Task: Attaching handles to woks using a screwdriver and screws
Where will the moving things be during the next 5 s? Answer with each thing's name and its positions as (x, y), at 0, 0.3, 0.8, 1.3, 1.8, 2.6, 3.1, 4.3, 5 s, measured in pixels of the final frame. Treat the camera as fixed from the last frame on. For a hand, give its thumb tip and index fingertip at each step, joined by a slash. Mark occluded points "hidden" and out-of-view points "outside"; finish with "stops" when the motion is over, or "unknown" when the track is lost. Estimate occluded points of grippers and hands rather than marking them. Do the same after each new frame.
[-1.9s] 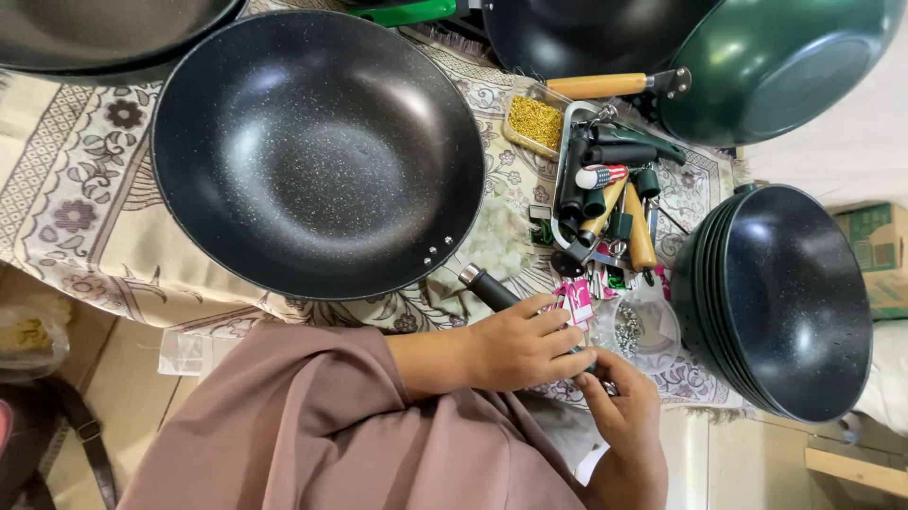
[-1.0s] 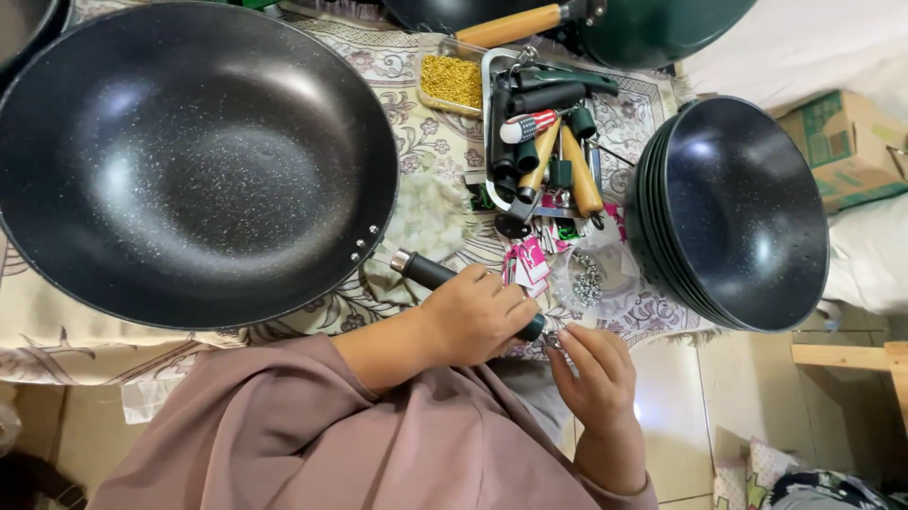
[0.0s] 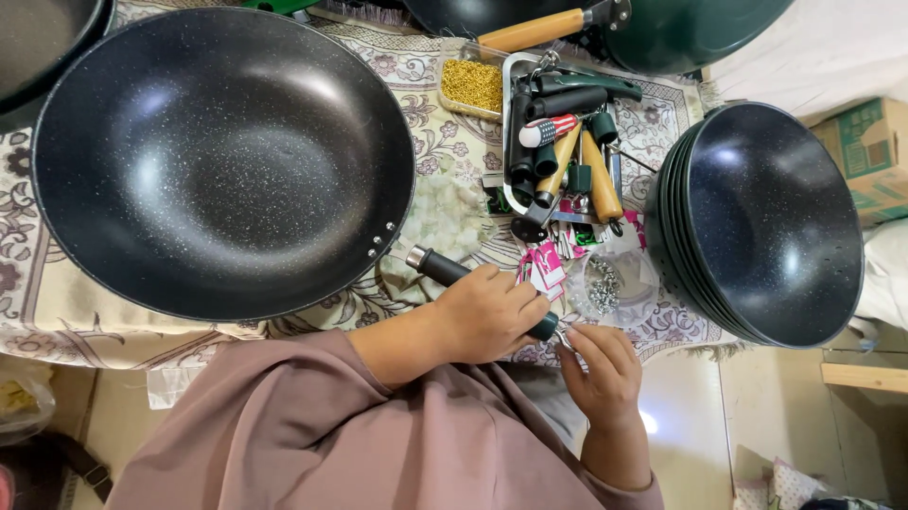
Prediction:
large black speckled wok with handle: (227, 167) (226, 166) (223, 167) (224, 164) (224, 166) (225, 164) (223, 159) (231, 171) (269, 185)
metal hanging ring screw: (565, 337) (569, 342) (562, 339) (562, 340) (560, 343) (560, 351) (555, 344) (558, 339) (602, 334)
left hand: (536, 337)/(537, 304) (533, 339)/(529, 308) (532, 336)/(526, 307) (531, 344)/(538, 303) (533, 337)/(526, 309) (531, 340)/(526, 311) (521, 338)/(520, 314) (396, 289)/(378, 235) (429, 285)/(417, 244)
right hand: (563, 343)/(570, 335) (565, 339)/(558, 336) (559, 346)/(565, 339) (564, 331)/(551, 331) (565, 354)/(561, 339) (557, 354)/(560, 338) (535, 360)/(562, 336) (530, 338)/(548, 315) (578, 328)/(578, 309)

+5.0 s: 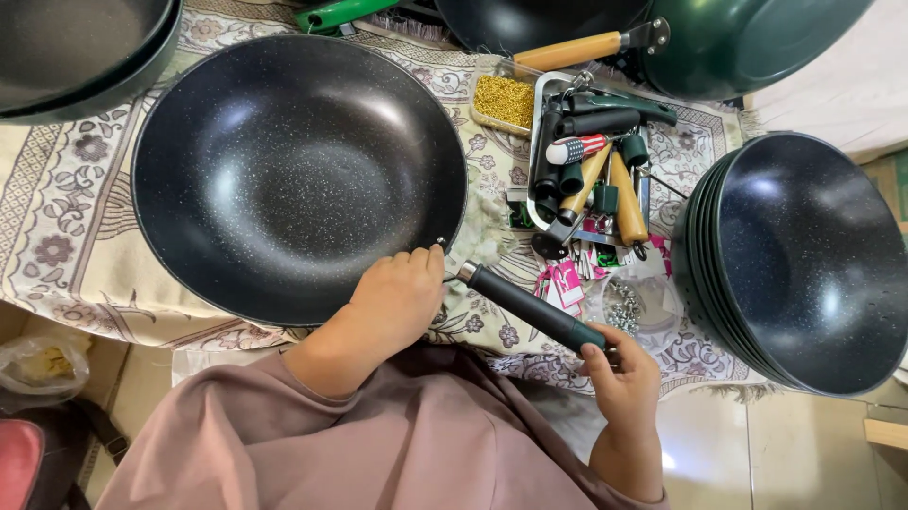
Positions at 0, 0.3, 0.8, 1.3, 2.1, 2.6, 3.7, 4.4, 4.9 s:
large black speckled wok with handle: (301, 181) (297, 181) (283, 176) (274, 173) (258, 169) (256, 169) (268, 170) stops
metal hanging ring screw: (614, 356) (615, 347) (605, 334) (604, 327) (595, 320) (591, 326) (586, 325) stops
left hand: (444, 290)/(435, 249) (462, 300)/(470, 246) (520, 317)/(554, 273) (513, 302)/(505, 254) (521, 319)/(537, 270) (542, 323)/(553, 289) stops
right hand: (589, 347)/(591, 328) (592, 338)/(597, 316) (576, 339)/(596, 310) (583, 323)/(589, 299) (569, 322)/(584, 296) (575, 324)/(584, 296) (573, 339)/(593, 319) (586, 327)/(589, 314) (572, 328)/(578, 316)

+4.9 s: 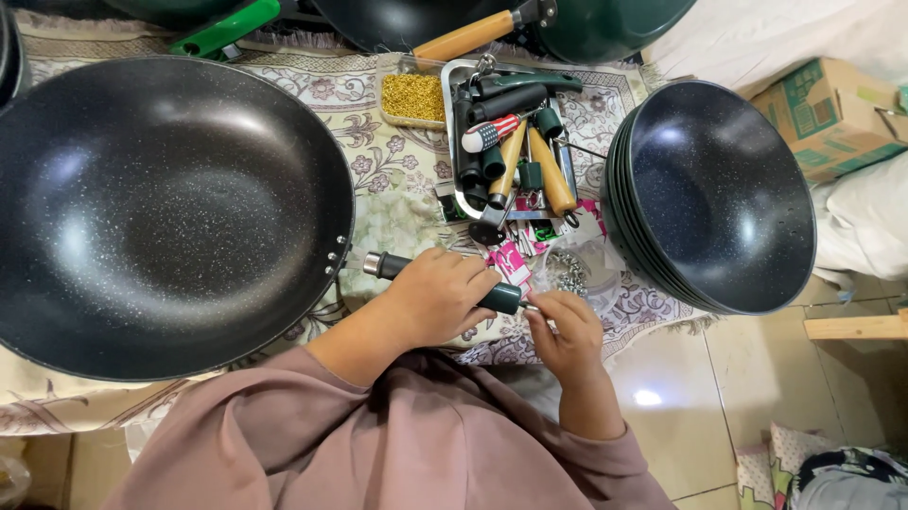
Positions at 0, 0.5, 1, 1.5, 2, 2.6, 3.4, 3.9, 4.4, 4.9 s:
right hand: (524, 308)/(528, 296) (521, 317)/(530, 297) (536, 292)/(528, 280) (517, 317)/(524, 301) (535, 299)/(526, 280) (531, 297)/(522, 290) (521, 299)/(520, 288) (520, 317)/(525, 300) (525, 298)/(518, 313) (521, 313)/(516, 304)

